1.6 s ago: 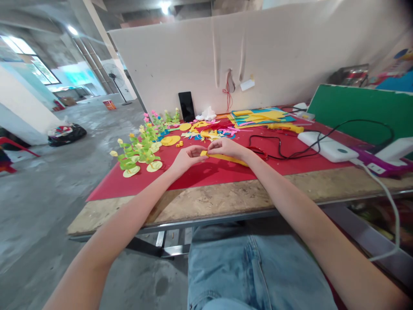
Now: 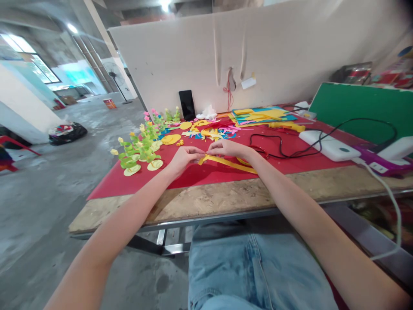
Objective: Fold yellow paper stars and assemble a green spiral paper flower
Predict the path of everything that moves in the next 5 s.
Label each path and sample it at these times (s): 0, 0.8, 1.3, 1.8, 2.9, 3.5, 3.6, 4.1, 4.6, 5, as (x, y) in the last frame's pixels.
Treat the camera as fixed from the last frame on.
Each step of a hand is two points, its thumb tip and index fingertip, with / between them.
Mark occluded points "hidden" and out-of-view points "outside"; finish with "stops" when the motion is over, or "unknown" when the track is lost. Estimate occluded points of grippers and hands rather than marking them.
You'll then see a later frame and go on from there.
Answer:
left hand: (206, 156)/(205, 153) (209, 157)/(207, 147) (204, 149)/(203, 154) (207, 151)/(204, 157) (203, 148)/(203, 155) (203, 148)/(201, 147) (204, 149)/(201, 149) (202, 147)/(202, 147) (206, 151)/(204, 149) (203, 149)/(203, 147)
right hand: (208, 154)/(210, 158) (205, 153)/(208, 158) (207, 141)/(211, 148) (206, 148)/(209, 152) (206, 149)/(211, 153) stops

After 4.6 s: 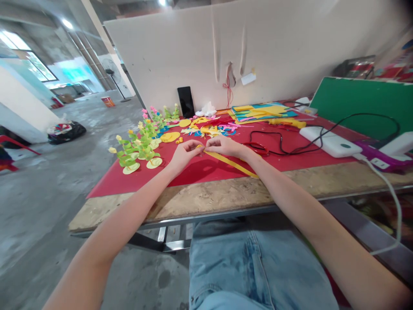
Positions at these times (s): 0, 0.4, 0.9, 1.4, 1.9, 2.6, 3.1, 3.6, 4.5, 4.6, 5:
yellow paper strip: (227, 161) (227, 159) (227, 155) (227, 154) (224, 153) (211, 160) (210, 156) (195, 136) (209, 139) stops
left hand: (205, 148)/(204, 147) (202, 146)/(202, 144) (204, 148)/(202, 144) (204, 150)/(204, 144) (205, 151)/(204, 148) (207, 163)/(206, 161) (204, 160)/(204, 154) (193, 142)/(189, 137) (204, 146)/(200, 141) (205, 146)/(201, 141) (203, 145)/(203, 152)
right hand: (206, 151)/(209, 155) (206, 148)/(209, 153) (209, 147)/(212, 152) (211, 149)/(215, 154) (213, 151)/(218, 156) (215, 159)/(220, 161) (213, 154)/(224, 157) (212, 136)/(211, 140) (205, 146)/(208, 153) (206, 146)/(211, 153) (206, 149)/(214, 155)

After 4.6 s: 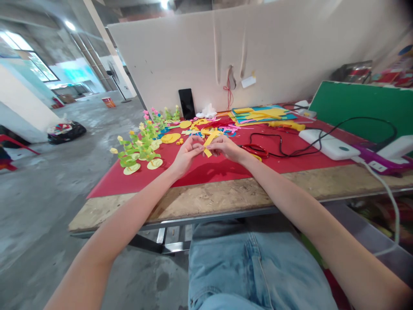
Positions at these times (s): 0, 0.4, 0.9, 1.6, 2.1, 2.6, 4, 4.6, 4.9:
yellow paper strip: (209, 140) (209, 141) (209, 141) (208, 139) (211, 151) (214, 158) (218, 158) stops
left hand: (205, 148)/(201, 142) (204, 147)/(203, 153) (206, 149)/(203, 157) (207, 148)/(204, 154) (209, 158)/(202, 164) (202, 145)/(200, 153) (206, 151)/(208, 153) (208, 151)/(205, 152) (207, 151)/(205, 151)
right hand: (207, 147)/(212, 155) (206, 151)/(215, 157) (207, 151)/(216, 158) (206, 148)/(211, 154) (211, 140)/(211, 144) (213, 151)/(215, 155) (207, 150)/(211, 155) stops

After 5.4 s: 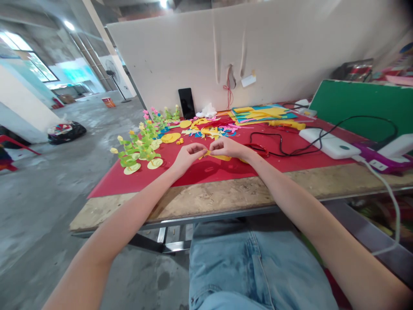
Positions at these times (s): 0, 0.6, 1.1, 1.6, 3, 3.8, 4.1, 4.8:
yellow paper strip: (219, 157) (220, 156) (220, 154) (220, 162) (215, 161) (212, 163) stops
right hand: (211, 155)/(212, 157) (211, 154)/(213, 157) (210, 146)/(211, 150) (207, 150)/(208, 154) (206, 146)/(212, 151) (205, 146)/(209, 151) (207, 148)/(209, 152) (208, 150)/(209, 154)

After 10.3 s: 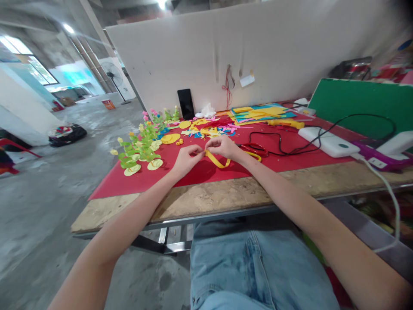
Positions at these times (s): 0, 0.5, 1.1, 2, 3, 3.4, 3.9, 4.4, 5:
yellow paper strip: (218, 164) (217, 163) (216, 163) (219, 158) (216, 158) (213, 163) (210, 155) (196, 166) (197, 165)
left hand: (205, 153)/(204, 157) (204, 151)/(204, 150) (203, 151)/(202, 153) (202, 149)/(203, 152) (205, 152)/(206, 155) (200, 147)/(203, 157) (205, 151)/(203, 144) stops

